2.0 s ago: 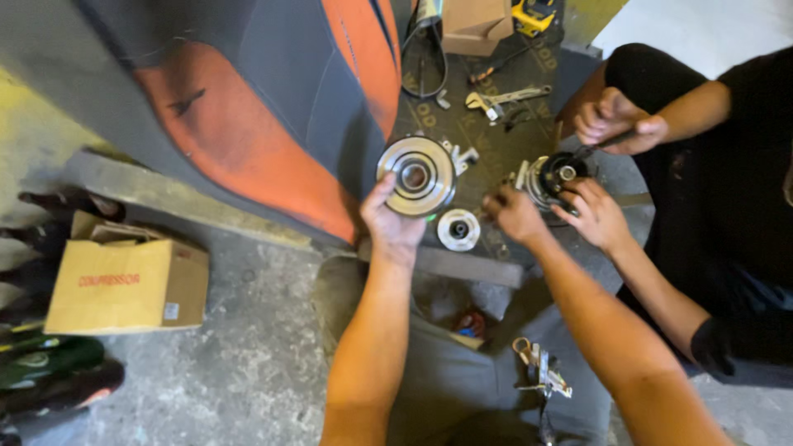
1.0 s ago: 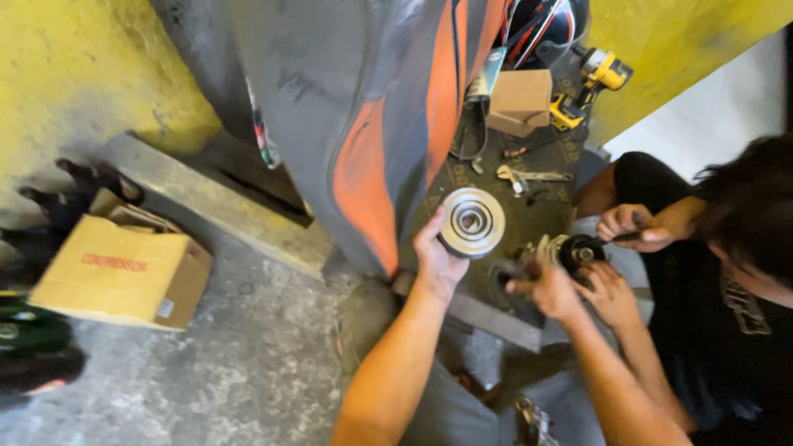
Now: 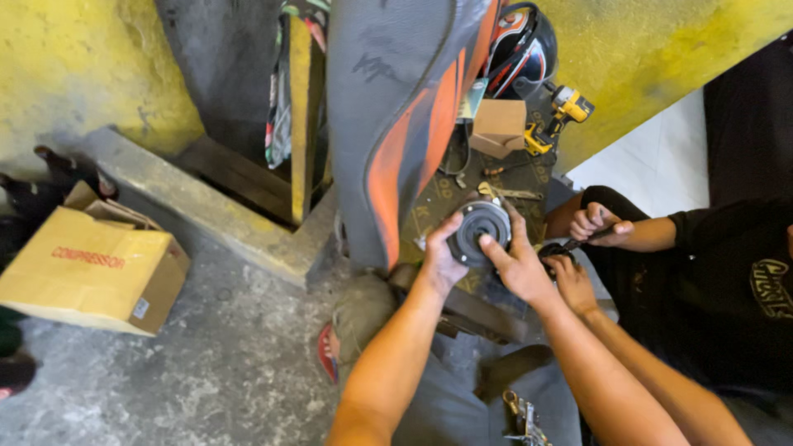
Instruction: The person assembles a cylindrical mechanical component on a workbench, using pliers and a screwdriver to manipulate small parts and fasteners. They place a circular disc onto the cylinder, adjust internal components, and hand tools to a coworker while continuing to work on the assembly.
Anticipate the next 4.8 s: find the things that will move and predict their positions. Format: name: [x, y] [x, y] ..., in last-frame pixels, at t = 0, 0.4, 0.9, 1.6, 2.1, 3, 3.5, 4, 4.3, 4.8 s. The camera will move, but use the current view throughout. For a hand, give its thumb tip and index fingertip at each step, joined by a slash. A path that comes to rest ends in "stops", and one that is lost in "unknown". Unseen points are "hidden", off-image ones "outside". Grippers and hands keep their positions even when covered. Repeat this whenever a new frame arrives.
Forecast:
grooved steel clutch pulley: [478, 235] [510, 248] [494, 176] [457, 140] [455, 159] [461, 175] stops
round clutch hub plate: [480, 232] [512, 248] [492, 178] [456, 144] [453, 161] [464, 170] stops
left hand: [456, 214]/[475, 196] [499, 229]/[505, 208] [436, 170]/[437, 165] [445, 165]/[446, 165] [454, 170]/[454, 171] [458, 179]/[455, 179] [458, 185]/[453, 185] [486, 203]/[475, 204] [506, 171]/[498, 175] [504, 147]/[492, 147]
right hand: [483, 240]/[505, 203] [509, 249]/[513, 225] [486, 174]/[508, 173] [454, 139]/[466, 155] [457, 158]/[470, 177] [493, 236]/[509, 234] [500, 259]/[506, 263] [503, 263]/[506, 270] [505, 261]/[508, 268] [513, 183]/[510, 199]

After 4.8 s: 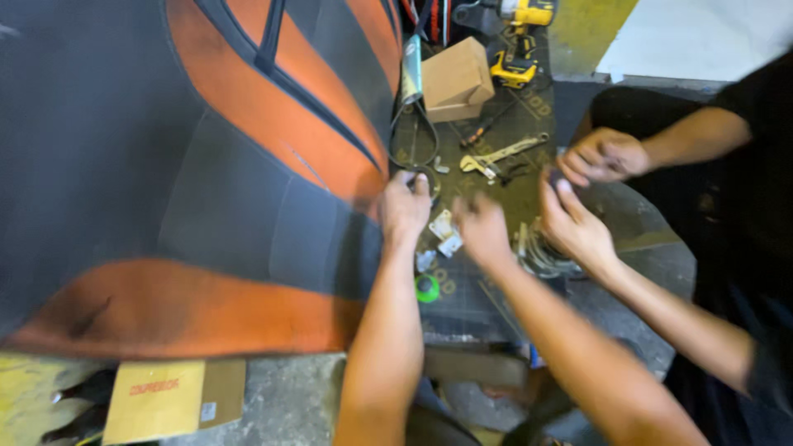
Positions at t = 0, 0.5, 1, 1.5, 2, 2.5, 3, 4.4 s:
grooved steel clutch pulley: [424, 186] [424, 186] [424, 186] [424, 186] [424, 186] [424, 194] [424, 197] [383, 212]
round clutch hub plate: [424, 181] [424, 181] [424, 181] [424, 181] [424, 181] [423, 191] [423, 192] [372, 213]
small brown cardboard box: [455, 81] [456, 69] [460, 88] [472, 107] [466, 106] [459, 115] stops
left hand: [423, 177]/[414, 178] [406, 173]/[401, 177] [409, 173]/[405, 176] [414, 175]/[409, 178] [396, 177]/[391, 181] [382, 175]/[380, 180] [391, 171]/[384, 177] [360, 187]/[394, 162]
right hand: [458, 205]/[467, 218] [498, 59]/[486, 72] [459, 113]/[465, 111] [460, 89]/[465, 83] [460, 141]/[466, 126] [417, 194]/[446, 193] [426, 196]/[440, 205] [380, 258]/[398, 205]

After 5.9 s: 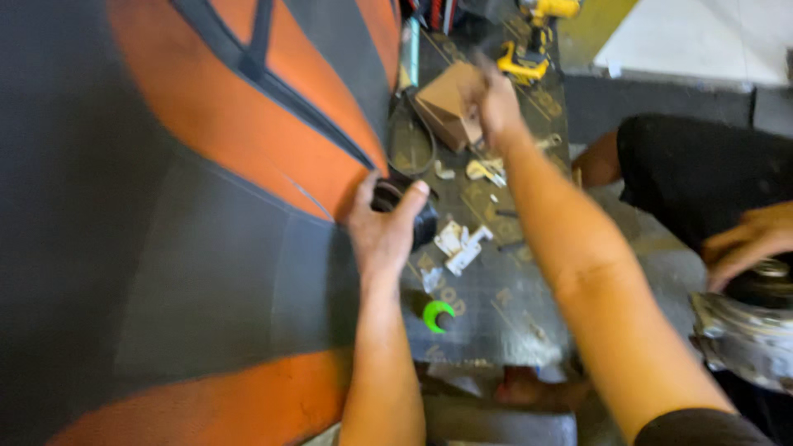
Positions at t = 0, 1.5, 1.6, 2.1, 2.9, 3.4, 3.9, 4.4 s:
grooved steel clutch pulley: [406, 213] hidden hidden hidden hidden [749, 416] [762, 372] outside
round clutch hub plate: hidden outside outside outside [450, 360] [418, 281] [409, 275] [401, 269]
small brown cardboard box: [451, 107] [462, 119] stops
silver cylindrical compressor body: [748, 325] [748, 325] [748, 325] [748, 325] [748, 325] [748, 325] [748, 325] [571, 270]
left hand: [422, 189]/[382, 175] outside outside outside [543, 370]/[512, 339] [443, 286]/[413, 251] [490, 259]/[464, 228] [599, 308]/[593, 243]
right hand: [474, 95]/[475, 61] outside outside outside outside/[750, 428] [719, 391]/[640, 336] [767, 357]/[712, 326] [757, 346]/[704, 307]

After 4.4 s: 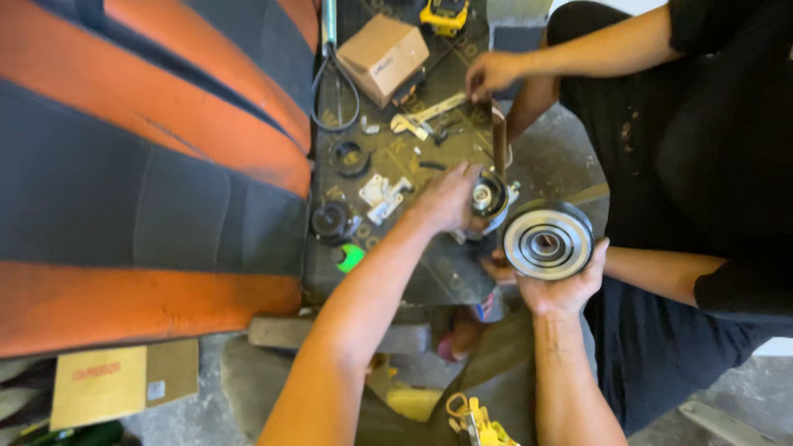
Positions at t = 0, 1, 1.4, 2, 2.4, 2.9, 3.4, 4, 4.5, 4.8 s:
grooved steel clutch pulley: [548, 242] [479, 142] [466, 147] [447, 204] [401, 242] [392, 292] [492, 170] [486, 181] [486, 183] [483, 188]
silver cylindrical compressor body: [486, 203] [466, 210] stops
left hand: [481, 226]/[475, 164] [468, 147]/[459, 133] [460, 150]/[454, 136] [357, 158]/[421, 130] [230, 205]/[358, 127] [163, 270]/[340, 141] [479, 148]/[468, 143] [482, 156]/[462, 159] [483, 158]/[462, 165] [470, 143]/[455, 151]
right hand: [608, 241]/[566, 211] [514, 131]/[515, 134] [503, 137]/[504, 118] [462, 257]/[421, 204] [527, 112]/[463, 148] [598, 107]/[485, 139] [507, 158]/[510, 159] [496, 165]/[503, 170] [494, 165]/[503, 169] [506, 154]/[510, 167]

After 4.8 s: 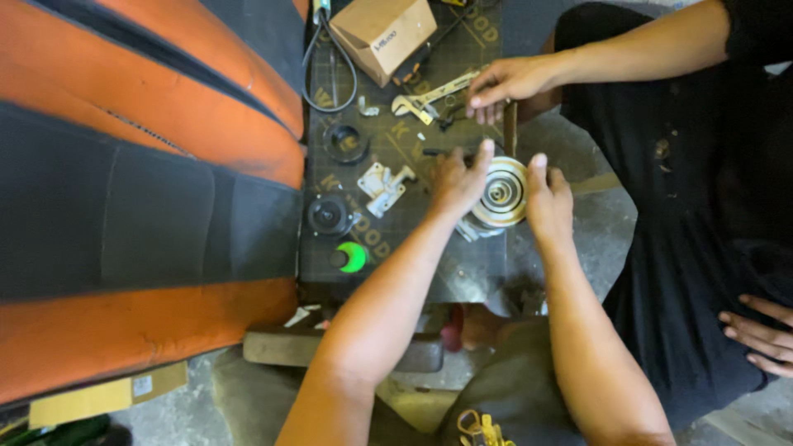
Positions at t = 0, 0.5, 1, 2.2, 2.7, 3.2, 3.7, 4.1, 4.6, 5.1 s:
grooved steel clutch pulley: [501, 192] [497, 182] [502, 180] [501, 170] [501, 161] [502, 160] [505, 166] [501, 171] [489, 194] [489, 194]
screwdriver with red and blue handle: [476, 291] [476, 291] [476, 291] [476, 291] hidden hidden hidden hidden [497, 292] [445, 285]
left hand: [491, 140]/[470, 142] [485, 139]/[472, 166] [478, 134]/[477, 169] [486, 120]/[479, 135] [483, 128]/[475, 143] [489, 136]/[477, 145] [491, 129]/[480, 139] [484, 143]/[474, 154] [484, 29]/[472, 44] [291, 135]/[300, 142]
right hand: [534, 157]/[533, 168] [528, 146]/[517, 165] [546, 149]/[534, 163] [534, 175]/[536, 183] [540, 173]/[541, 180] [533, 167]/[537, 173] [532, 160]/[539, 166] [527, 160]/[537, 164] [497, 256]/[501, 257] [447, 279]/[445, 272]

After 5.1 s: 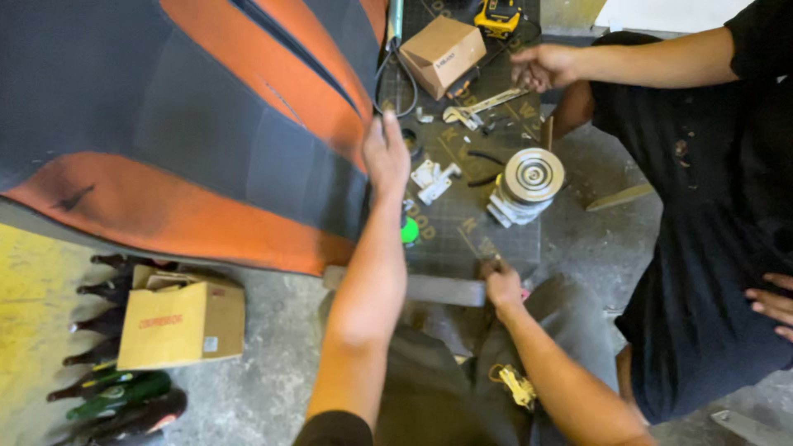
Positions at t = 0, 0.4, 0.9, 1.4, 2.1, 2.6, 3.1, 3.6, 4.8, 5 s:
black-handled snap ring pliers: [487, 167] [487, 167] [487, 167] [500, 175] [506, 142] [492, 296] [458, 283] [458, 279] [485, 266] [482, 264]
screwdriver with red and blue handle: [491, 258] [483, 259] [474, 261] hidden hidden hidden hidden hidden hidden hidden
left hand: [391, 109]/[391, 121] [412, 122]/[402, 126] [439, 155]/[427, 149] [433, 142]/[429, 143] [415, 125]/[412, 124] [427, 288]/[424, 278] [433, 306]/[425, 308] [433, 307]/[423, 311] [444, 317]/[440, 303] [454, 328]/[446, 318]
right hand: [487, 267]/[485, 263] [457, 211]/[474, 192] [447, 176]/[455, 178] [472, 178]/[470, 200] [518, 116]/[507, 125] [498, 324]/[486, 330] [465, 324]/[470, 332] [462, 321]/[464, 328] [458, 309]/[479, 307] [462, 304]/[477, 306]

